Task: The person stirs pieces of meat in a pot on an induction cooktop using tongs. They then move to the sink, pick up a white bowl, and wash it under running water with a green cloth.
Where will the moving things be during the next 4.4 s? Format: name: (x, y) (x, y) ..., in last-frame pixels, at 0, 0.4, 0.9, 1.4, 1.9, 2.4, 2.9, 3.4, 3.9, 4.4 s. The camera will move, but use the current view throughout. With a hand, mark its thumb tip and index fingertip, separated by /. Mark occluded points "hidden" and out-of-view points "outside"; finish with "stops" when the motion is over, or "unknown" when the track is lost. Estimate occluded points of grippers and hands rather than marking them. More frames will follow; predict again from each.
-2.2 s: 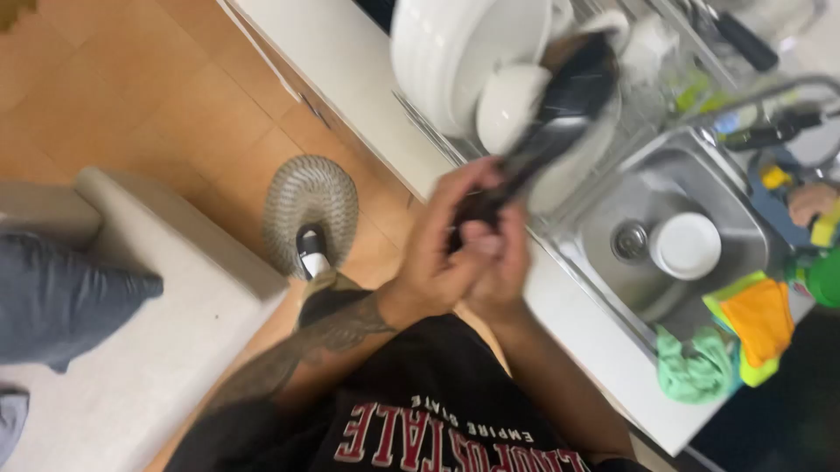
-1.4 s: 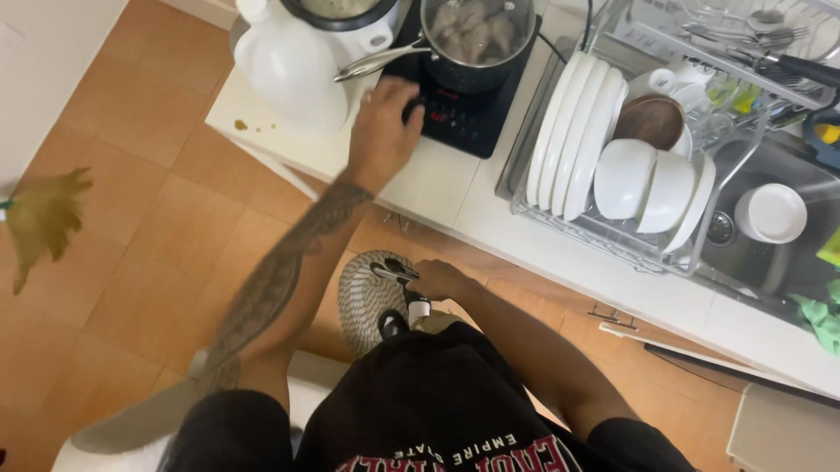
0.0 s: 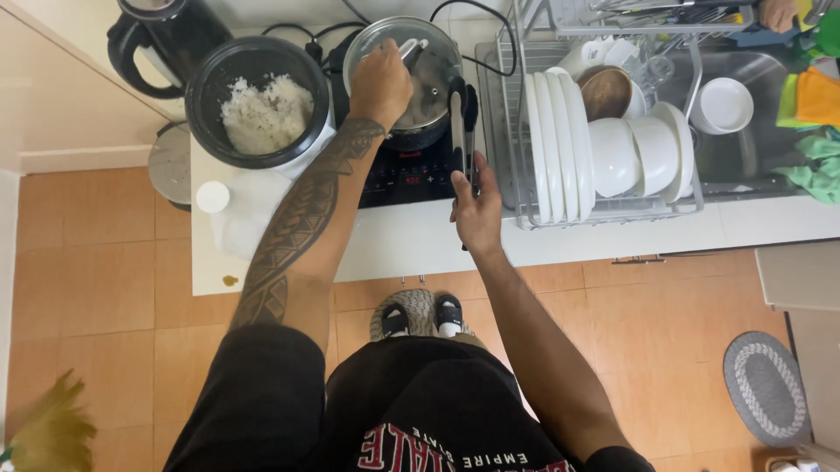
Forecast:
metal tongs with black tips: (462, 147) (483, 127) (486, 115) (471, 114) (451, 114) (413, 60) (376, 94) (379, 89) (441, 53) (402, 66)
glass lid with metal handle: (404, 71) (401, 53) (408, 57) (289, 66) (250, 105) (251, 91) stops
chicken pieces: (423, 94) (423, 94) (423, 94) (423, 94) (423, 94) (423, 94) (380, 96) (388, 94) (397, 92) (391, 96)
left hand: (398, 68)/(393, 57) (361, 47)/(371, 55) (382, 68)/(387, 67) (281, 57)/(261, 43) (236, 92)/(225, 91) (277, 63)/(255, 35) (361, 184)/(348, 152) stops
right hand: (457, 173)/(476, 153) (481, 158)/(489, 133) (485, 152)/(489, 130) (470, 152)/(478, 130) (454, 149)/(467, 127) (438, 84)/(439, 60) (401, 88)/(402, 81) (409, 92)/(407, 73) (466, 58)/(467, 59) (426, 74)/(429, 76)

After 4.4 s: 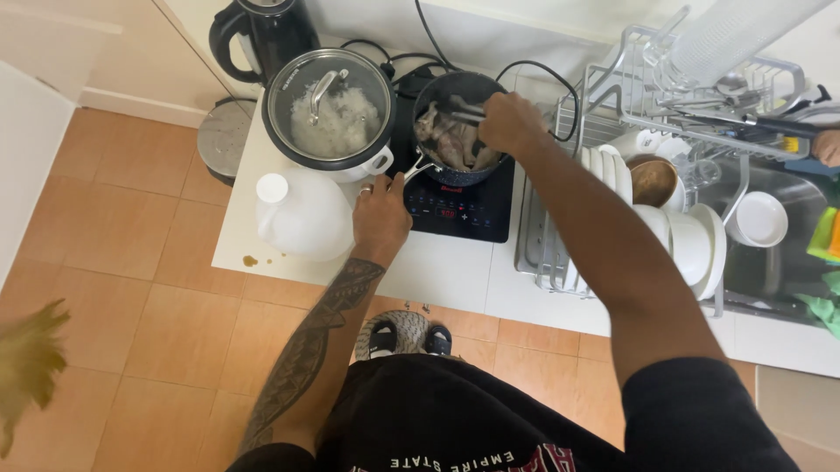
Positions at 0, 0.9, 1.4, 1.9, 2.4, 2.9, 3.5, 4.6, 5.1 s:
metal tongs with black tips: (470, 114) (484, 97) (461, 119) (479, 109) (508, 109) (496, 95) (481, 96) (473, 152) (496, 128)
right hand: (490, 127)/(492, 129) (506, 114)/(504, 92) (479, 134)/(488, 119) (497, 126)/(499, 116) (531, 121)/(540, 110) (520, 96)/(525, 88) (491, 109)/(505, 109) (485, 158)/(509, 151) (509, 140)/(532, 142)

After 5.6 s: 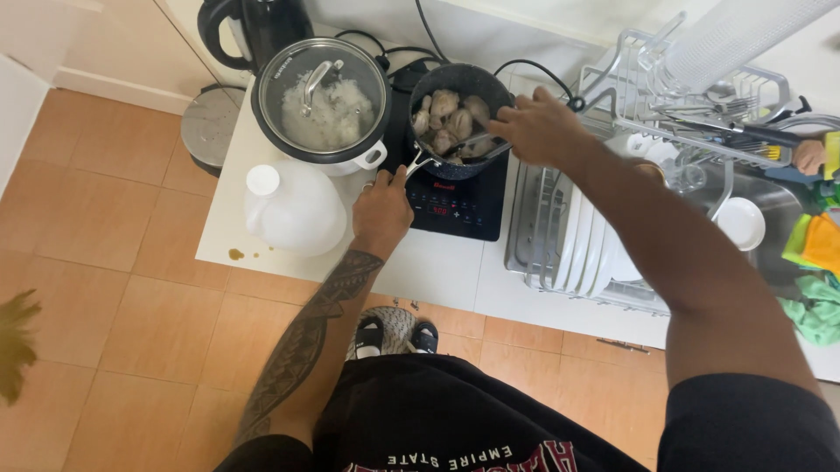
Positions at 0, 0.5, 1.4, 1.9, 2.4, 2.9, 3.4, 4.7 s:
metal tongs with black tips: (483, 144) (504, 111) (468, 130) (485, 129) (503, 109) (495, 107) (481, 146) (510, 138)
right hand: (512, 150)/(495, 128) (518, 125)/(529, 121) (485, 144)/(499, 141) (501, 136)/(507, 130) (516, 112)/(527, 125) (511, 128)/(525, 126) (497, 151)/(505, 143) (514, 122)/(506, 148)

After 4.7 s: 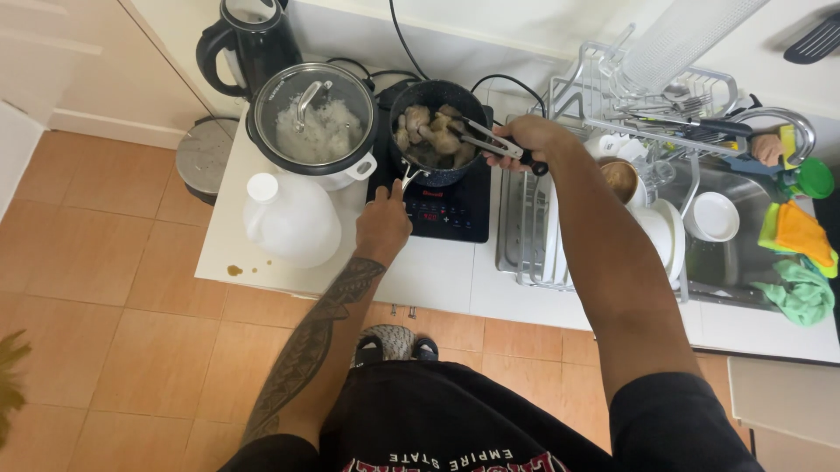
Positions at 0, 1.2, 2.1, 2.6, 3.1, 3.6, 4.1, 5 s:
metal tongs with black tips: (493, 142) (451, 154) (485, 129) (470, 128) (464, 139) (468, 120) (441, 108) (442, 135)
right hand: (497, 127)/(491, 151) (470, 159)/(481, 153) (505, 137)/(515, 135) (487, 133)/(504, 138) (480, 144)/(494, 137) (500, 122)/(503, 118) (466, 124)/(469, 120) (459, 136)/(467, 141)

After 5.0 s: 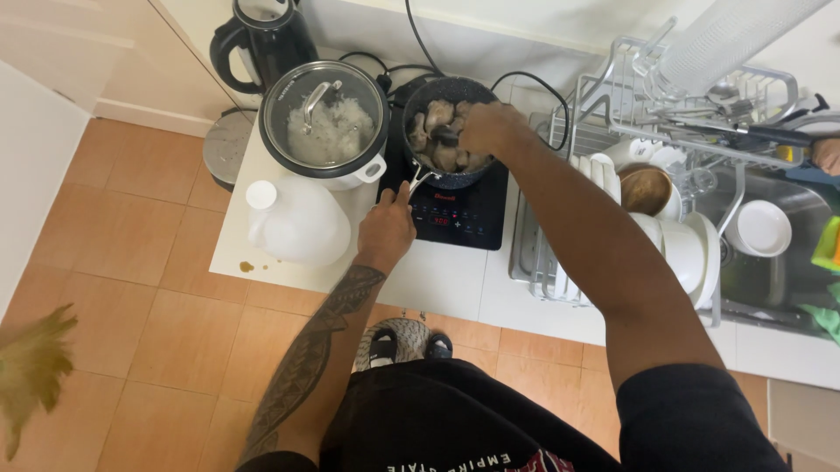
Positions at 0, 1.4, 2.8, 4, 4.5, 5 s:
metal tongs with black tips: (451, 135) (475, 139) (508, 125) (471, 112) (476, 137) (464, 123)
right hand: (469, 137)/(478, 142) (500, 139)/(503, 129) (529, 132)/(527, 119) (504, 108)/(513, 104) (498, 133)/(506, 129) (491, 126)/(500, 115)

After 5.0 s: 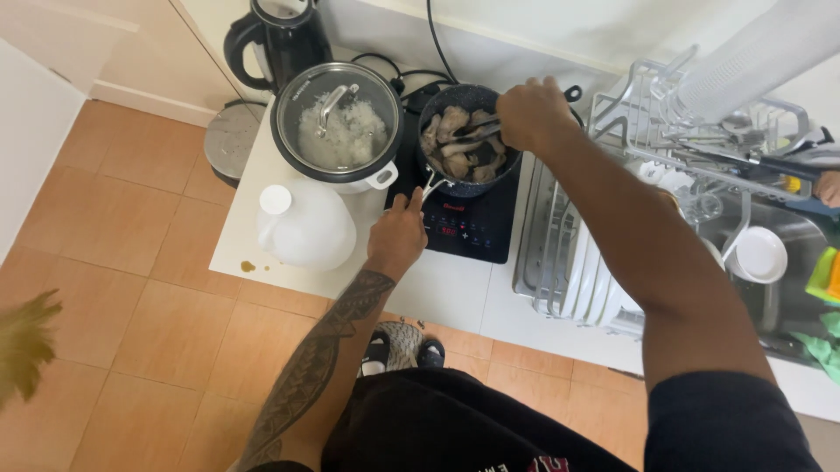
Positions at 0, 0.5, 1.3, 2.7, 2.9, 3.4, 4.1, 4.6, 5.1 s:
metal tongs with black tips: (483, 128) (481, 139) (500, 145) (505, 142) (497, 162) (515, 160) (503, 127) (496, 159) (497, 159)
right hand: (510, 134)/(520, 123) (505, 148)/(516, 127) (532, 148)/(529, 143) (530, 140)/(541, 145) (517, 161)/(532, 155) (519, 152)/(531, 165) (535, 135)/(541, 129) (522, 154)/(523, 147) (526, 159)/(542, 163)

